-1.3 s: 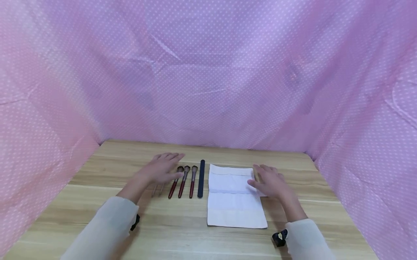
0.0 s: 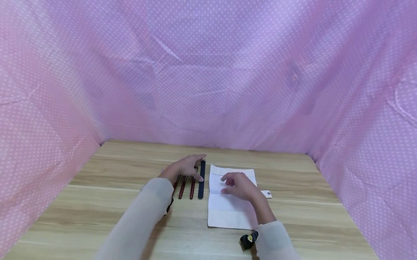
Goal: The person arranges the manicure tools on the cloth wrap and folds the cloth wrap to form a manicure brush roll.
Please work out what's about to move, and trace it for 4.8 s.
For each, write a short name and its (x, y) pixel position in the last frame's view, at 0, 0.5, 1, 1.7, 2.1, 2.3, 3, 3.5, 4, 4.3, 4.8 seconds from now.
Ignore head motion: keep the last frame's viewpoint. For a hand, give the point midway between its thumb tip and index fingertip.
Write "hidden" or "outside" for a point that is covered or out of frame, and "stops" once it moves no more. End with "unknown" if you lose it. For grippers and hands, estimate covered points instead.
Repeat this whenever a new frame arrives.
black nail file: (202, 179) (202, 179) (202, 179) (202, 179) (204, 175) (205, 173) (210, 165) (214, 167) (215, 172) (215, 174) (215, 176)
left hand: (203, 168) (203, 169) (203, 170) (203, 169) (206, 164) (207, 157) (208, 149) (210, 152) (213, 157) (213, 158) (212, 160)

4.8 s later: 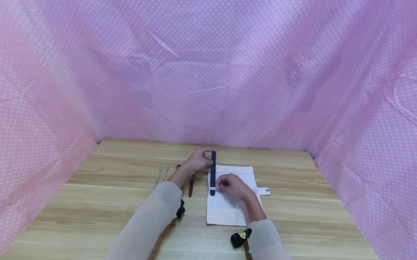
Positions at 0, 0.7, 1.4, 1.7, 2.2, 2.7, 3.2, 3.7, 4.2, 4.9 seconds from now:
black nail file: (213, 173) (213, 183) (212, 187) (213, 189) (213, 192) stops
left hand: (211, 158) (210, 166) (211, 170) (210, 172) (210, 177) (210, 178) (210, 178) (208, 173) (197, 166) (192, 175)
right hand: (216, 191) (217, 190) (217, 190) (217, 190) (217, 191) (217, 191) (223, 192) (226, 194) stops

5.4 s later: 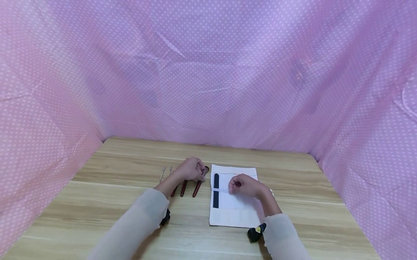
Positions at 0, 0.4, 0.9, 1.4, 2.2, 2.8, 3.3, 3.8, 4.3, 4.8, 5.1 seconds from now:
red-handled brush: (200, 181) (201, 182) (199, 178) (200, 173) (222, 168) (225, 171) (225, 174) (226, 177) (226, 182) (226, 189) (227, 192)
left hand: (203, 177) (205, 178) (203, 177) (204, 172) (220, 163) (224, 165) (224, 164) (224, 168) (226, 172) (227, 179) (228, 181)

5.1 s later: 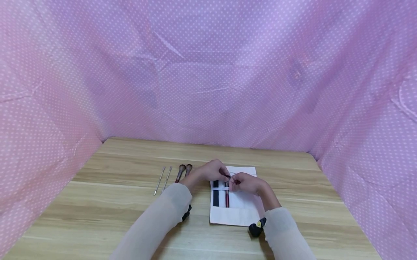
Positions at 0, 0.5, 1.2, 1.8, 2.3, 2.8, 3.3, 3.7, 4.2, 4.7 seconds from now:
red-handled brush: (187, 175) (187, 175) (187, 175) (187, 175) (187, 175) (187, 175) (186, 182) (190, 182) (196, 181) (215, 172)
left hand: (228, 181) (226, 184) (226, 184) (226, 184) (218, 172) (197, 167) (187, 172) (193, 176) (200, 176) (216, 166)

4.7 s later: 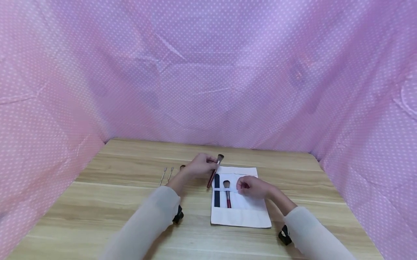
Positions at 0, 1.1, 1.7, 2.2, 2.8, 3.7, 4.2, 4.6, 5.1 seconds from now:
red-handled brush: (215, 171) (235, 177) (235, 181) (235, 190) (237, 193) stops
left hand: (217, 166) (234, 169) (235, 174) (235, 182) (234, 185) (234, 185) (235, 185) (233, 178) (207, 165)

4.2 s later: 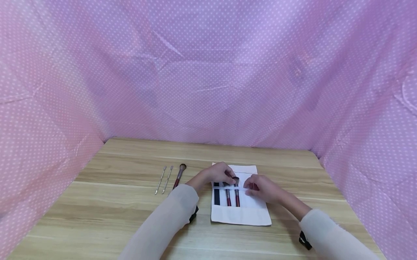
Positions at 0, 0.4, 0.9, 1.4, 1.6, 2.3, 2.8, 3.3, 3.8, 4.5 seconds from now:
red-handled brush: (178, 179) (178, 179) (178, 179) (178, 179) (178, 180) (181, 181) (190, 175) (210, 168) (230, 169) (239, 171)
left hand: (234, 184) (232, 177) (207, 164) (187, 167) (182, 171) (181, 177) (192, 172) (212, 164) (231, 165) (238, 167)

